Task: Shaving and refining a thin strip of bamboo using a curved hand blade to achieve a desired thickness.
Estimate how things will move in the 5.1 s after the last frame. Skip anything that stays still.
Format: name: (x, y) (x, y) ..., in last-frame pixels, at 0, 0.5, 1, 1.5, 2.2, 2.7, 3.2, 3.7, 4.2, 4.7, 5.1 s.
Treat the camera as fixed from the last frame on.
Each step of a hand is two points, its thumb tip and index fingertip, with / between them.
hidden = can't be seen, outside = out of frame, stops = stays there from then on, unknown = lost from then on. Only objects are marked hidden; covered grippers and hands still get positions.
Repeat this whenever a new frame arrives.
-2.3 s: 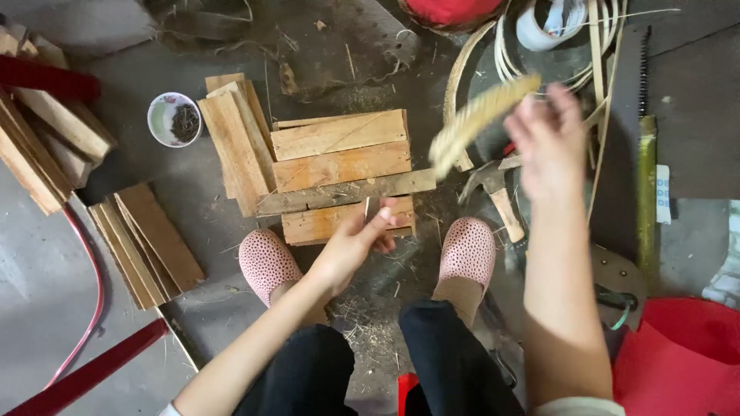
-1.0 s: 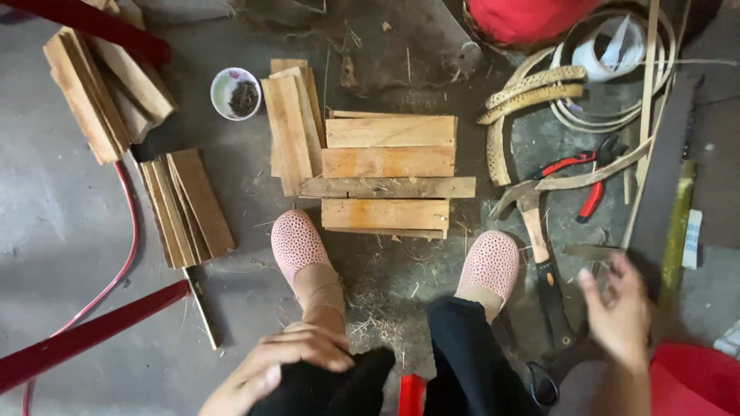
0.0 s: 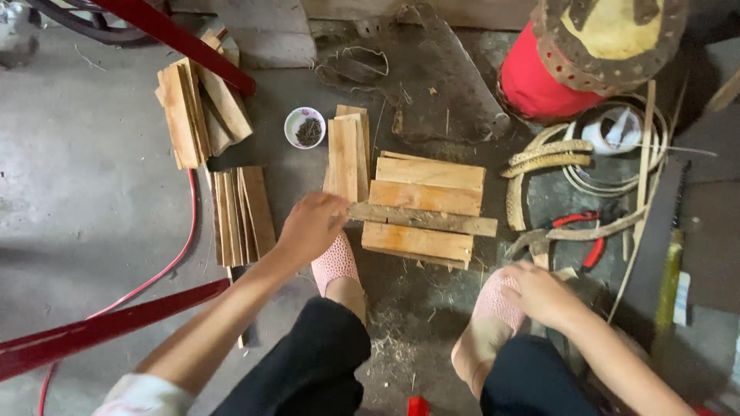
left hand: (345, 220)/(345, 213) (353, 210)/(352, 202) (387, 198)/(380, 187) (398, 194)/(393, 191) (415, 227)/(416, 227) (418, 205)/(413, 199) (424, 236)/(420, 224) (426, 300)/(425, 299) (404, 225)/(403, 217) (421, 200)/(418, 199) (425, 199)/(420, 198)
right hand: (504, 287)/(500, 278) (490, 224)/(488, 214) (481, 211)/(487, 207) (461, 212)/(469, 211) (443, 220)/(452, 212) (443, 235)/(452, 225) (438, 270)/(438, 272) (442, 234)/(448, 229) (444, 216)/(453, 208) (440, 248)/(441, 240) (454, 211)/(468, 208)

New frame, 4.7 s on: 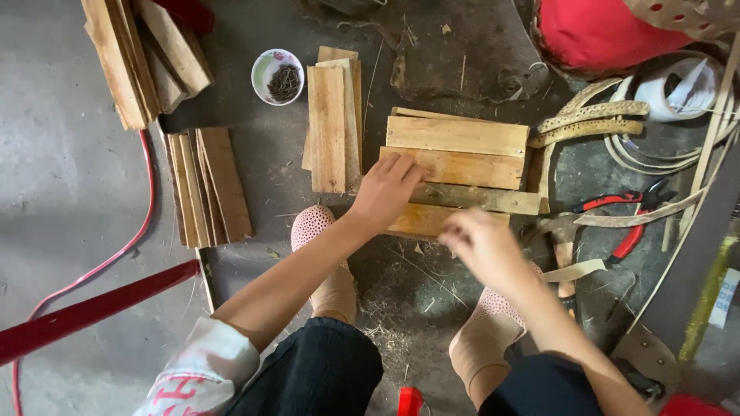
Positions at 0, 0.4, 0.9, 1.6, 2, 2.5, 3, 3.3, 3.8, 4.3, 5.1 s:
left hand: (423, 179)/(418, 178) (428, 179)/(422, 177) (408, 238)/(405, 239) (392, 183)/(385, 184) (388, 291)/(403, 287) (313, 157)/(303, 138) (306, 167)/(304, 145) (289, 165)/(283, 146) (292, 84)/(285, 68) (309, 169)/(305, 152) (341, 192)/(334, 166)
right hand: (444, 240)/(445, 230) (463, 194)/(481, 190) (432, 282)/(429, 280) (439, 196)/(446, 193) (427, 329)/(424, 317) (428, 316)/(430, 314) (445, 285)/(438, 280) (448, 284)/(442, 276) (444, 294)/(440, 279) (442, 306)/(447, 312) (609, 279)/(614, 278)

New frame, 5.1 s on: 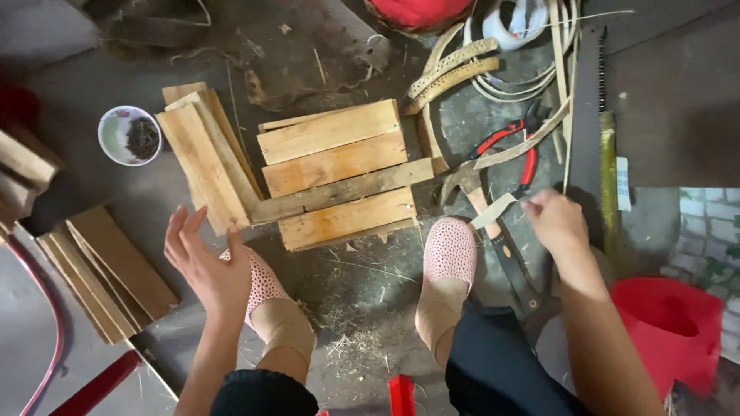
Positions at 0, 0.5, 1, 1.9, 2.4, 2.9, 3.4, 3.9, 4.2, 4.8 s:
long thin bamboo strip: (571, 104) (571, 104) (571, 104) (571, 104) (571, 104) (571, 104) (571, 104) (583, 108) (610, 116) (468, 115)
left hand: (230, 231)/(205, 212) (232, 233)/(209, 211) (150, 196)/(134, 178) (129, 131)/(129, 136) (114, 125)/(117, 130) (92, 137)/(104, 154) (282, 176)/(282, 178) (372, 262)/(372, 245) (376, 256)/(376, 245) (384, 221)/(388, 183)
right hand: (525, 206)/(530, 203) (517, 226)/(525, 204) (506, 215)/(514, 213) (513, 200)/(522, 197) (578, 191)/(580, 188) (598, 226)/(596, 221) (537, 185)/(553, 184) (565, 179)/(565, 190) (578, 173)/(553, 192) (432, 236)/(418, 247)

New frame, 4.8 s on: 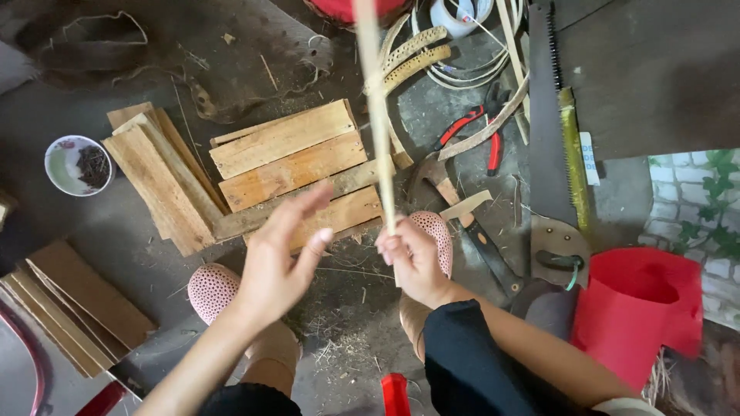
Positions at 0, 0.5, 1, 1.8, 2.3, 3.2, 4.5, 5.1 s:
long thin bamboo strip: (378, 116) (172, 119) (331, 145) (336, 216) (334, 221) (343, 221) (340, 220) (329, 225)
short pale flat strip: (466, 206) (466, 206) (466, 206) (466, 207) (487, 161) (481, 159) stops
left hand: (330, 229)/(331, 189) (263, 217)/(281, 219) (259, 275)/(283, 271) (254, 298)/(280, 263) (250, 298)/(283, 260) (249, 298)/(280, 263) (262, 289)/(275, 264) (257, 289)/(276, 261)
right hand: (392, 236)/(379, 248) (395, 221)/(393, 206) (552, 194)/(563, 183) (481, 198)/(487, 198) (526, 175)/(533, 168) (499, 171)/(507, 153) (602, 183)/(612, 178) (478, 226)/(487, 214)

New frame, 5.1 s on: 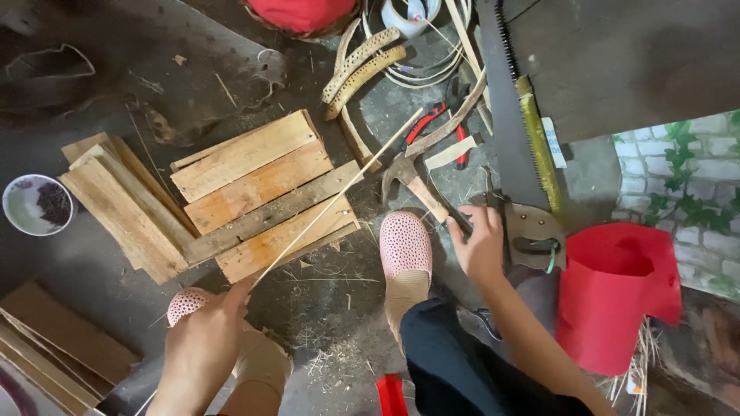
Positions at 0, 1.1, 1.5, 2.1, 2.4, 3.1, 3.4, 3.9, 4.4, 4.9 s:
long thin bamboo strip: (295, 240) (294, 238) (293, 235) (220, 240) (175, 290) (158, 397) (164, 410) (164, 391) (166, 391) outside
curved hand blade: hidden hidden hidden hidden hidden (535, 349) (493, 292) (427, 177) (433, 207) (433, 207)
black-handled scissors: (482, 319) (482, 319) (482, 319) (482, 319) (482, 319) (482, 319) (482, 319) (482, 319) (482, 319) (468, 336)
left hand: (233, 312)/(251, 281) (240, 306)/(249, 285) (241, 304)/(249, 284) (156, 350)/(170, 336) (117, 407)/(132, 375) outside outside outside outside outside
right hand: (452, 222)/(460, 209) (498, 200)/(503, 193) (511, 245)/(516, 248) (498, 381)/(500, 363) (497, 361)/(528, 347) (531, 413)/(541, 413) (503, 363)/(514, 355) (451, 253)/(475, 250) (450, 341)/(464, 322) (446, 356)/(468, 337)

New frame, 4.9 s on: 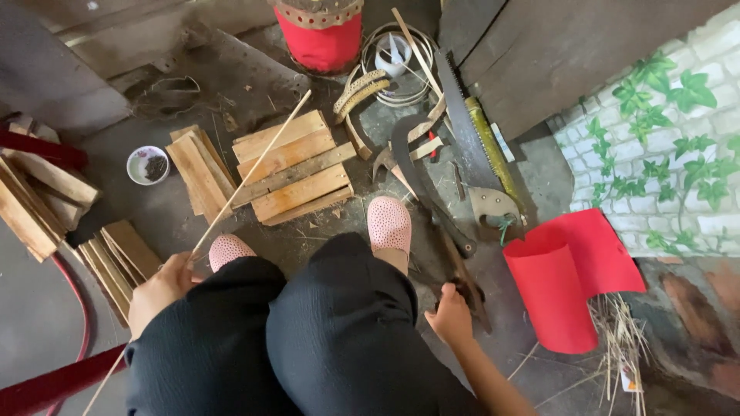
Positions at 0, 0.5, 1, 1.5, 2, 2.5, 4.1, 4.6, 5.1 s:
long thin bamboo strip: (206, 235) (194, 246) (190, 249) (193, 251) (200, 245) (190, 252) (148, 388) (235, 347) (244, 340)
curved hand blade: (414, 185) (414, 185) (414, 185) (414, 185) (408, 179) (413, 176) (378, 392) (257, 374) (249, 366)
black-handled scissors: (442, 289) (439, 282) (443, 281) (454, 187) (446, 196) stops
left hand: (189, 267)/(192, 258) (180, 271)/(182, 265) (178, 270)/(178, 266) (185, 273)/(188, 263) (191, 281)/(193, 261) (173, 288)/(180, 261) outside/(167, 399) (225, 387)/(256, 351) (226, 399)/outside
right hand: (426, 315)/(443, 294) (434, 295)/(445, 276) (436, 268)/(437, 259) (457, 201)/(460, 197) (412, 220)/(437, 208) (419, 224)/(431, 216) outside/(337, 392) outside/(324, 357) outside/(274, 355)

